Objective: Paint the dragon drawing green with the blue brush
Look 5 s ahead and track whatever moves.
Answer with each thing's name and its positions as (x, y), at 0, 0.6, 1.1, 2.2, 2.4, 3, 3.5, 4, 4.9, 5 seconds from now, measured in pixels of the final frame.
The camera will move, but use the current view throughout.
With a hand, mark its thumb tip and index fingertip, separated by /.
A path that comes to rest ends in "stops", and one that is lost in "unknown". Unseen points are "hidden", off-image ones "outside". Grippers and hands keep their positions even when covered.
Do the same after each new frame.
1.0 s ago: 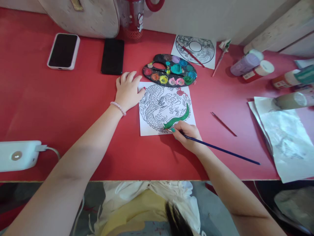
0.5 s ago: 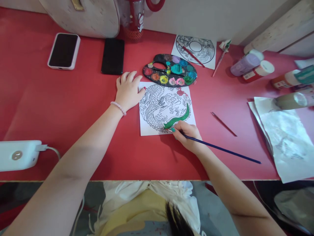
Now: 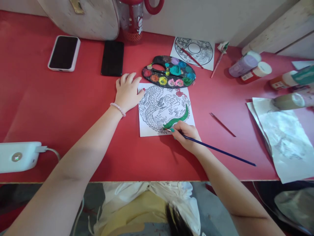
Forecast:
long blue paintbrush: (210, 146) (211, 151) (212, 131) (219, 88) (215, 92) (212, 91) (217, 89) (216, 89) (227, 116) (214, 134)
right hand: (172, 129)/(179, 135) (174, 128)/(179, 131) (189, 110)/(190, 108) (195, 83)/(196, 85) (195, 84)/(197, 83) (191, 85)/(193, 85) (194, 83)/(196, 84) (194, 82)/(196, 84) (191, 103)/(195, 104) (179, 121)/(181, 122)

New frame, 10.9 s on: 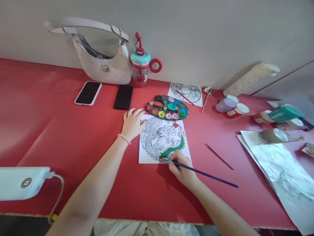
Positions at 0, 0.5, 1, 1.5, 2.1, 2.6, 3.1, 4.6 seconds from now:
long blue paintbrush: (199, 172) (199, 171) (198, 171) (199, 171) (198, 171) (198, 171) (213, 152) (209, 128)
right hand: (171, 163)/(174, 164) (171, 163)/(174, 165) (171, 161)/(174, 163) (171, 163)/(174, 164) (170, 163)/(174, 164) (170, 163)/(173, 165) (188, 138)/(192, 139) (189, 119)/(190, 120)

